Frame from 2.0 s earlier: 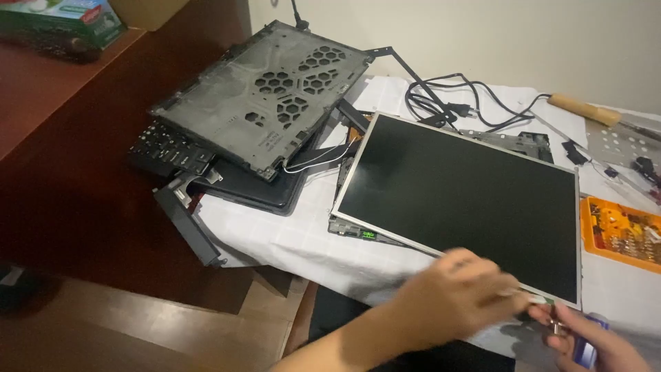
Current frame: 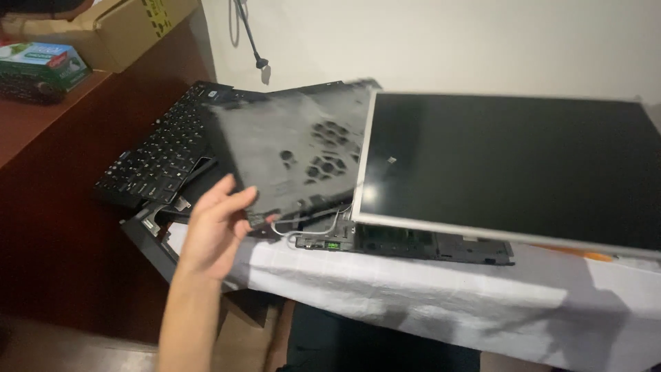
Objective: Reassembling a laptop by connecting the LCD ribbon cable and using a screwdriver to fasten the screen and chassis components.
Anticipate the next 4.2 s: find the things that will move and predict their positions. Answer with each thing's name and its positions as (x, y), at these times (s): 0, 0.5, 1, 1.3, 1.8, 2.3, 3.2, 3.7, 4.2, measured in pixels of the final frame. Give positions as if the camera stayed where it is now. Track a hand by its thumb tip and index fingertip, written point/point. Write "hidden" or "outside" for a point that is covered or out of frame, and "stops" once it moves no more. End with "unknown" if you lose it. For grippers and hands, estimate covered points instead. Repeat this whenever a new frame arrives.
LCD screen panel: hidden hidden hidden (458, 153) (419, 181) (410, 190) (427, 187) stops
gray laptop lid with honeycomb pattern: (297, 155) (404, 201) (463, 248) stops
green and white inverter board: hidden hidden hidden hidden (473, 253) (428, 294) (365, 351) (359, 308) (466, 272)
blue-handled screwdriver: hidden hidden hidden (653, 300) (561, 287) (556, 296) (593, 274) (594, 282) (536, 290)
left hand: (258, 189)/(260, 168) (315, 210)/(321, 184) (379, 220)/(357, 158) (384, 216)/(390, 199) (366, 229)/(374, 226) (417, 348)/(404, 343) (352, 350)/(374, 335) (358, 321)/(359, 307) (457, 279)/(460, 262)

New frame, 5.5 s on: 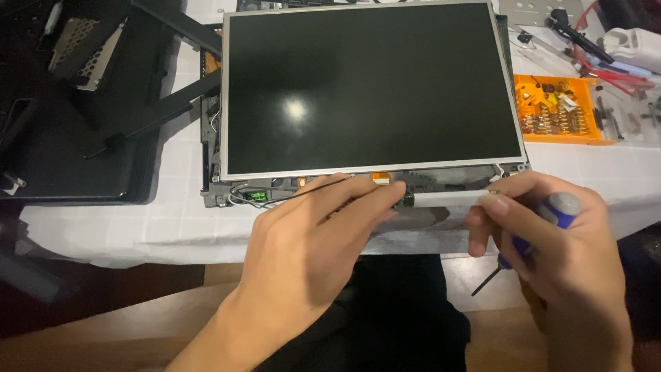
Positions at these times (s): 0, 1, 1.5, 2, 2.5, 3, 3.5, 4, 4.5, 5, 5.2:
green and white inverter board: (434, 198) (479, 176) (499, 173) (456, 173) (485, 180) (471, 159) (473, 147) (458, 142) (459, 148) (466, 147) (467, 147)
blue-handled screwdriver: (532, 238) (589, 233) (591, 239) (601, 222) (602, 209) (557, 193) (571, 173) (563, 138) (545, 138) (541, 136) (534, 131)
right hand: (484, 194)/(479, 216) (576, 178)/(557, 206) (588, 187)/(551, 187) (537, 206)/(525, 187) (513, 212)/(509, 181) (508, 182)/(501, 168) (506, 170)/(493, 168) (500, 157)/(485, 152) (489, 158)/(513, 147) (491, 158)/(510, 148) (487, 160)/(506, 149)

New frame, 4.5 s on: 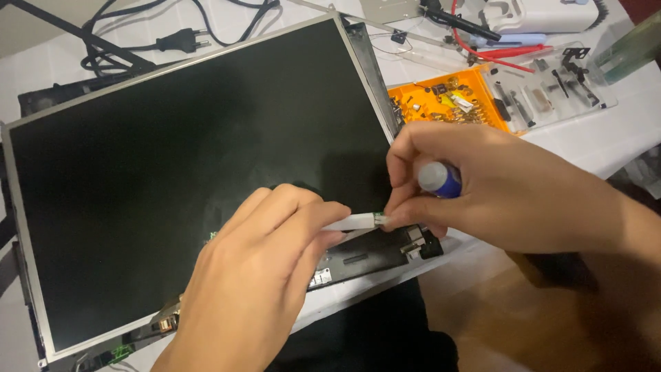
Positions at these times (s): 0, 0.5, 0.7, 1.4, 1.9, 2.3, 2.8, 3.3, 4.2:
green and white inverter board: (346, 222) (351, 223) (353, 222) (356, 222) (358, 220) (362, 223) (368, 225) (370, 220) (362, 225)
blue-handled screwdriver: (440, 180) (432, 184) (425, 177) (444, 179) (439, 170) (449, 172) (456, 186) (461, 188) (465, 229)
left hand: (332, 234)/(342, 217) (328, 232)/(342, 219) (329, 231)/(344, 219) (338, 230)/(349, 215) (351, 230)/(356, 209) (351, 229)/(353, 219) (356, 237)/(360, 213) (357, 235)/(362, 210) (342, 241)/(346, 215)
right hand: (388, 217)/(409, 199) (386, 223)/(403, 207) (385, 225)/(401, 207) (386, 229)/(405, 202) (386, 224)/(411, 201) (398, 225)/(414, 206) (401, 220)/(439, 210) (401, 216)/(447, 209) (401, 236)/(440, 238)

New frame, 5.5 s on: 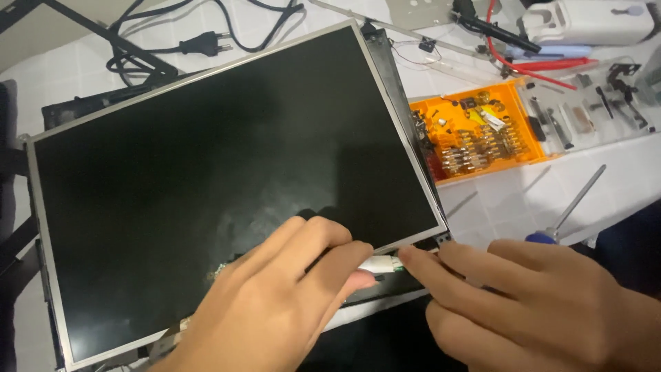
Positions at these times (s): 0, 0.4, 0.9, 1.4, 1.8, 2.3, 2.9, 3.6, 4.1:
green and white inverter board: (376, 265) (375, 263) (381, 265) (376, 263) (379, 259) (384, 259) (387, 258) (345, 281) (352, 265)
blue-handled screwdriver: (547, 234) (491, 296) (507, 285) (488, 255) (491, 255) (488, 234) (474, 238) (498, 268) (496, 279)
left hand: (366, 283)/(360, 256) (364, 280)/(359, 261) (372, 279)/(371, 254) (372, 277)/(368, 255) (376, 270)/(368, 249) (380, 273)/(373, 256) (381, 272)/(378, 256) outside/(209, 305) (192, 350)/(225, 344)
right hand: (443, 335)/(455, 312) (430, 331)/(482, 305) (478, 259)/(492, 281) (447, 248)/(471, 269) (451, 243)/(469, 272) (421, 245)/(449, 259) (461, 247)/(467, 267) (432, 272)/(473, 288) (481, 268)/(470, 286)

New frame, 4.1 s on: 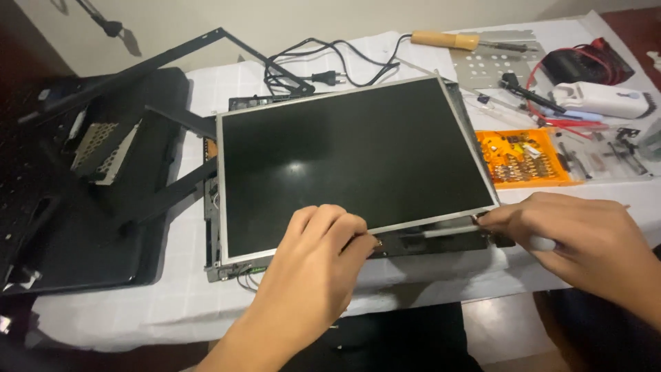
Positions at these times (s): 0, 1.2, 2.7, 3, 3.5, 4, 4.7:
green and white inverter board: (429, 234) (387, 239) (384, 239) hidden hidden hidden hidden
blue-handled screwdriver: (543, 243) (508, 199) (497, 202) (493, 215) (496, 211) (492, 196) (494, 202)
left hand: (337, 248)/(365, 244) (350, 239)/(348, 243) (367, 241)/(355, 258) (373, 254)/(371, 244) (379, 259)/(373, 251) (376, 248)/(369, 239) (369, 246)/(365, 238)
right hand: (531, 238)/(524, 246) (440, 244)/(394, 241) (403, 261)/(387, 242) (394, 261)/(387, 237) (403, 247)/(392, 245) (393, 246)/(393, 237) (404, 234)/(391, 229)

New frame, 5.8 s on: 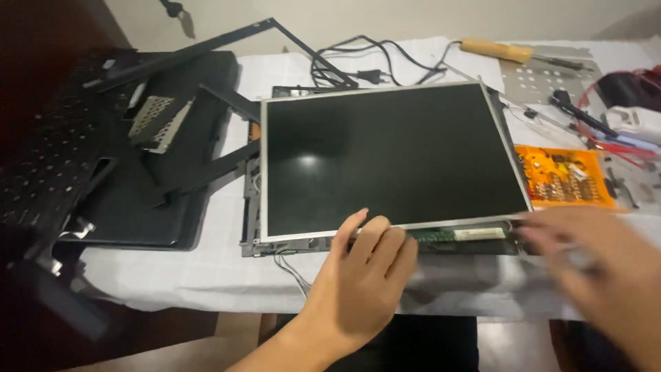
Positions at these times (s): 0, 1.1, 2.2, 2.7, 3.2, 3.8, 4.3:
LCD screen panel: (390, 162) (399, 170) (396, 176) (400, 175) (406, 182) (417, 176) (404, 186)
gray laptop lid with honeycomb pattern: (449, 249) (449, 249) (449, 249) (449, 249) (434, 286) (437, 286) (449, 285)
green and white inverter board: (454, 236) (490, 278) stops
blue-handled screwdriver: (580, 260) (625, 270) (596, 266) (593, 255) (584, 246) (579, 254) (586, 270)
left hand: (398, 257)/(402, 245) (325, 221)/(293, 175) (303, 170)/(265, 146) (314, 182)/(279, 156) (325, 193)/(280, 151) (328, 181)/(276, 143) (323, 186)/(283, 155)
right hand: (540, 235)/(521, 220) (569, 224)/(562, 202) (549, 223)/(534, 202) (554, 201)/(540, 187) (538, 193)/(535, 197) (536, 199)/(520, 188) (543, 212)/(531, 192)

